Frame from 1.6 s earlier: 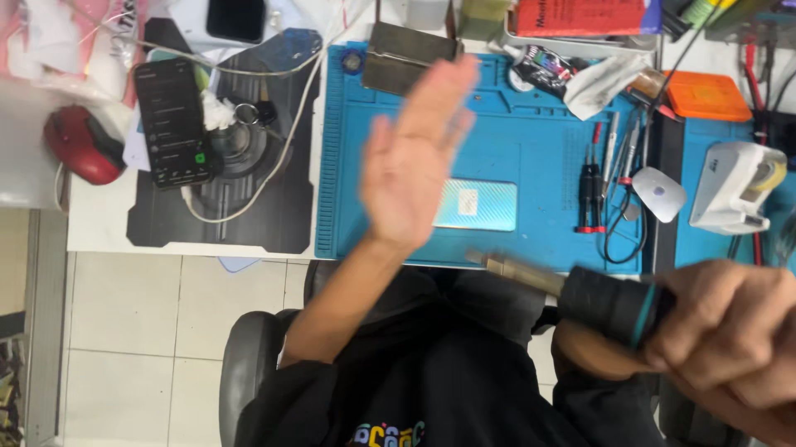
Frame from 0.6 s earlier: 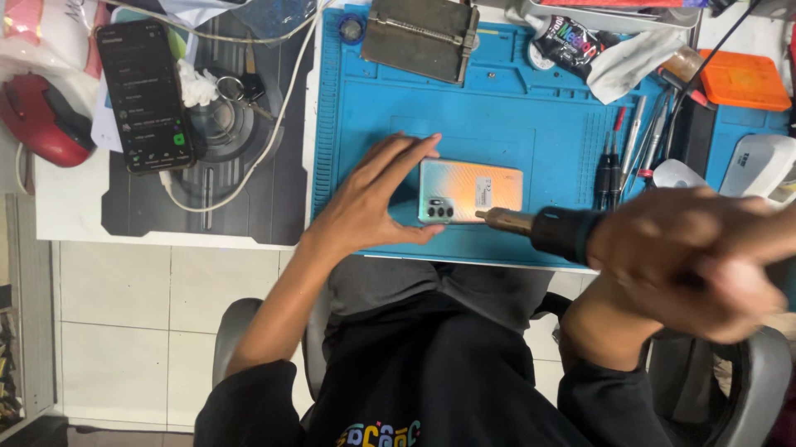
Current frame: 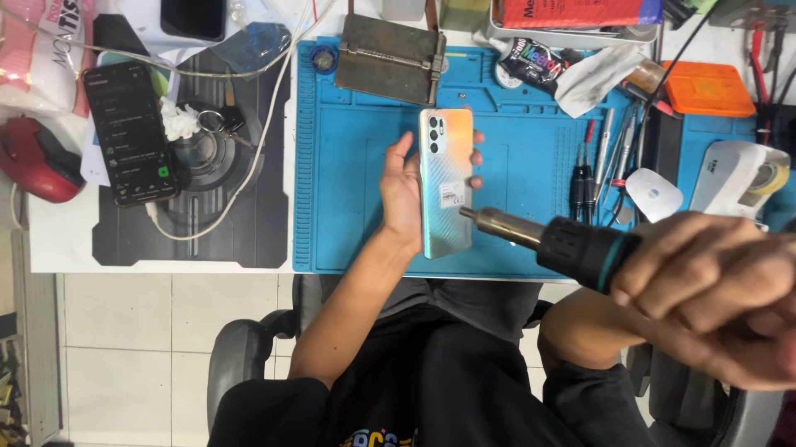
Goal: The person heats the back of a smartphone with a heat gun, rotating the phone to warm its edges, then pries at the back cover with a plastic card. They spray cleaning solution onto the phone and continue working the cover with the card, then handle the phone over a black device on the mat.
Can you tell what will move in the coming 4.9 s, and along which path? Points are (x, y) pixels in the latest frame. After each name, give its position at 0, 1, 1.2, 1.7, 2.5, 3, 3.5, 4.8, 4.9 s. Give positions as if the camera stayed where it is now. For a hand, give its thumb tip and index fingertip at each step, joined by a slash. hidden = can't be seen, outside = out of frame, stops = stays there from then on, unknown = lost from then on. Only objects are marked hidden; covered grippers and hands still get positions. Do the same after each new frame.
iridescent smartphone: (446, 183) (416, 174) (413, 172) (405, 166) (390, 160) (387, 154) (378, 160) (379, 198) (381, 206)
black and teal heat gun: (603, 258) (528, 241) (542, 197) (546, 209) (507, 238) (498, 267) (519, 283) (560, 291) (573, 290)
left hand: (406, 130)/(466, 112) (414, 156)/(448, 105) (409, 152)/(441, 102) (393, 135)/(432, 97) (370, 136)/(403, 97) (358, 129)/(414, 100) (341, 131)/(399, 91) (340, 179)/(404, 116) (344, 188)/(407, 124)
right hand: (768, 312)/(743, 289) (666, 316)/(652, 303) (615, 266)/(623, 263) (621, 273)/(633, 279) (621, 303)/(635, 295) (612, 336)/(629, 314) (636, 375)/(644, 356) (646, 417)/(651, 383) (677, 398)/(661, 371)

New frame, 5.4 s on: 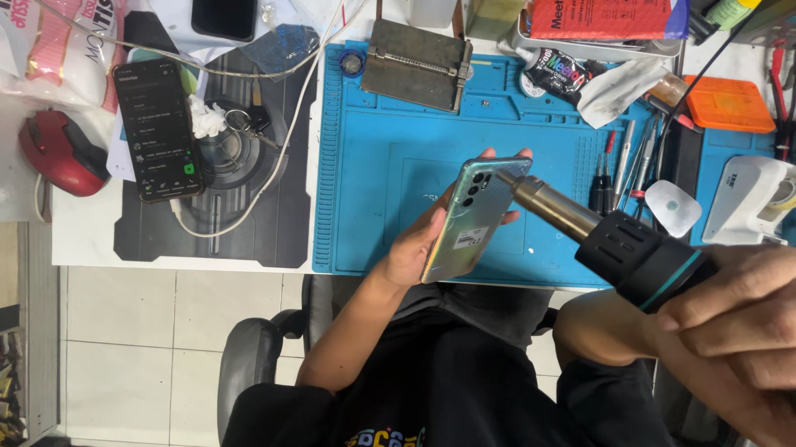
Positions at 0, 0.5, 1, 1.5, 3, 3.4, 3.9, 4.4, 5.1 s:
iridescent smartphone: (474, 220) (479, 223) (485, 224) (484, 226) (468, 188) (459, 180) (449, 168) (464, 190) (466, 206)
black and teal heat gun: (657, 269) (643, 274) (647, 265) (673, 246) (631, 271) (628, 268) (600, 304) (586, 269) (625, 254)
left hand: (440, 213)/(492, 153) (449, 217)/(496, 155) (455, 215)/(501, 157) (446, 217)/(498, 160) (424, 147)/(495, 118) (413, 144)/(481, 107) (386, 145)/(446, 104) (385, 176)/(464, 120) (444, 196)/(472, 126)
right hand: (734, 345)/(779, 370) (758, 315)/(794, 376) (766, 317)/(795, 370) (775, 319)/outside outside/(790, 327) (772, 358)/(754, 333) outside/(765, 363) (706, 377)/(714, 358) (736, 334)/(740, 334)

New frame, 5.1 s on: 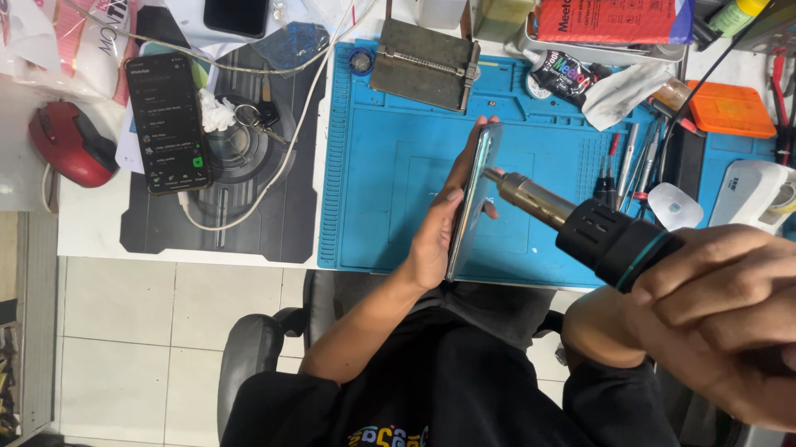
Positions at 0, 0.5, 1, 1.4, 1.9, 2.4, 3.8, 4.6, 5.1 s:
iridescent smartphone: (473, 201) (481, 209) (481, 211) (483, 214) (487, 217) (486, 216) (471, 208) (450, 165) (474, 190)
black and teal heat gun: (628, 252) (642, 252) (635, 271) (669, 241) (673, 243) (672, 232) (665, 222) (616, 294) (602, 269)
left hand: (452, 190)/(479, 123) (462, 208)/(488, 135) (463, 209)/(493, 140) (460, 212)/(496, 143) (463, 211)/(499, 144) (463, 209)/(502, 144) (433, 184)/(481, 128) (410, 143)/(453, 99) (437, 176)/(465, 107)
right hand: (737, 331)/(740, 331) (741, 349)/(794, 352) (762, 352)/(795, 358) (763, 374)/(735, 285) outside/(736, 310) outside/(751, 296) outside/(766, 287) (784, 409)/(755, 375) (674, 342)/(698, 341)

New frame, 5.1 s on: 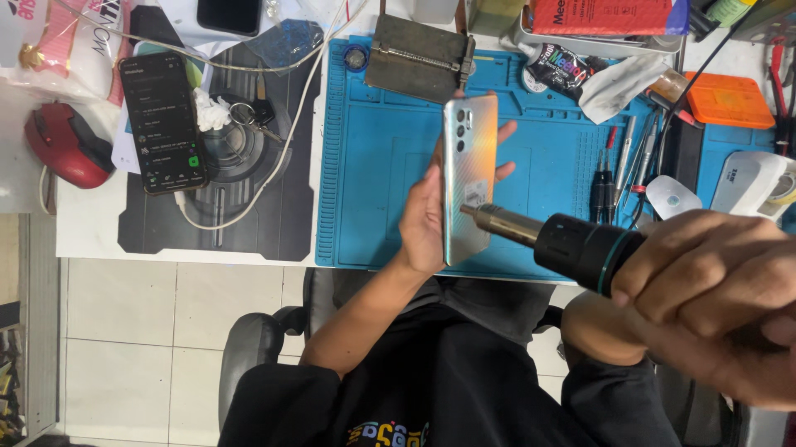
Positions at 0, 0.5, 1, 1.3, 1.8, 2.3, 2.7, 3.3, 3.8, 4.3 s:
iridescent smartphone: (470, 180) (484, 206) (483, 208) (480, 204) (488, 206) (460, 164) (457, 164) (480, 204) (486, 213) (465, 187)
black and teal heat gun: (599, 257) (633, 210) (663, 196) (669, 189) (622, 212) (576, 285) (601, 280) (665, 220) (632, 236) (588, 278)
left hand: (432, 166)/(459, 96) (460, 198)/(485, 130) (449, 195)/(486, 126) (442, 192)/(481, 118) (459, 188)/(495, 127) (421, 148)/(455, 90) (417, 149)/(464, 89) (439, 188)/(487, 118) (451, 193)/(496, 132) (431, 174)/(449, 111)
right hand: (672, 329)/(696, 328) (775, 336)/(705, 264) outside/(752, 253) outside/(753, 244) (795, 301)/(727, 267) (710, 372)/(723, 357) (661, 341)/(745, 348) outside/(752, 277) (793, 300)/(739, 292) (787, 337)/(759, 321)

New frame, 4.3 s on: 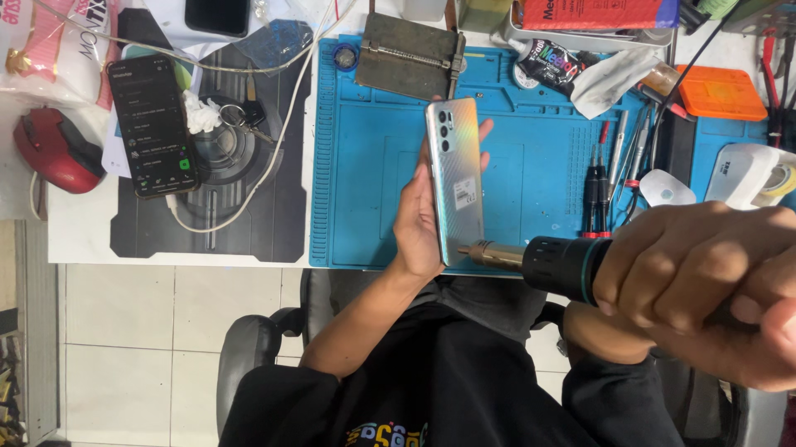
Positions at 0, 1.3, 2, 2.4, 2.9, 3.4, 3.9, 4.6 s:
iridescent smartphone: (456, 181) (446, 223) stops
black and teal heat gun: (580, 269) (564, 260) (537, 268) (508, 208) (468, 177) (465, 171) (476, 170) (475, 171)
red printed packet: (597, 14) (597, 14) (597, 14) (597, 14) outside (603, 7) (643, 2) (649, 10)
left hand: (421, 169)/(439, 105) (435, 258)/(404, 185) (507, 297)/(512, 206) (514, 245)/(512, 200) (481, 208)/(491, 177) (478, 202)/(486, 176) (489, 202)/(496, 176) (489, 202)/(496, 176)
right hand: (779, 324)/(751, 309) (632, 253)/(633, 256) (569, 334)/(543, 262) (605, 58)/(609, 45) (625, 38)/(623, 14) (611, 54)/(632, 37) (627, 31)/(638, 7) (623, 36)/(656, 12)

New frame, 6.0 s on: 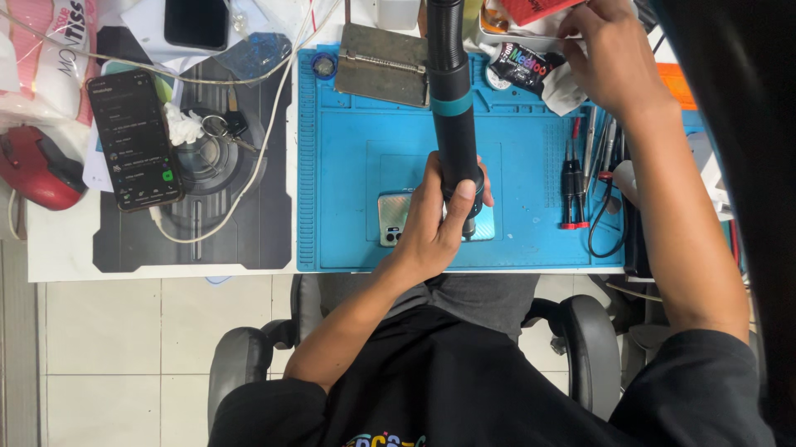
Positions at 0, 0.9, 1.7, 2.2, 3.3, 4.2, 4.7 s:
black and teal heat gun: (458, 151) (459, 152) (460, 153) (460, 156) (408, 149) (420, 145) (425, 147)
red printed packet: (541, 9) (543, 16) hidden hidden (547, 27) hidden hidden
left hand: (473, 183)/(476, 168) (472, 182)/(475, 168) (475, 184)/(479, 169) (476, 189)/(477, 169) (428, 186)/(423, 174) (440, 176)/(438, 163) (449, 182)/(446, 167)
right hand: (566, 42)/(571, 36) (563, 39)/(556, 30) (581, 26)/(570, 27) (601, 96)/(615, 57) unknown

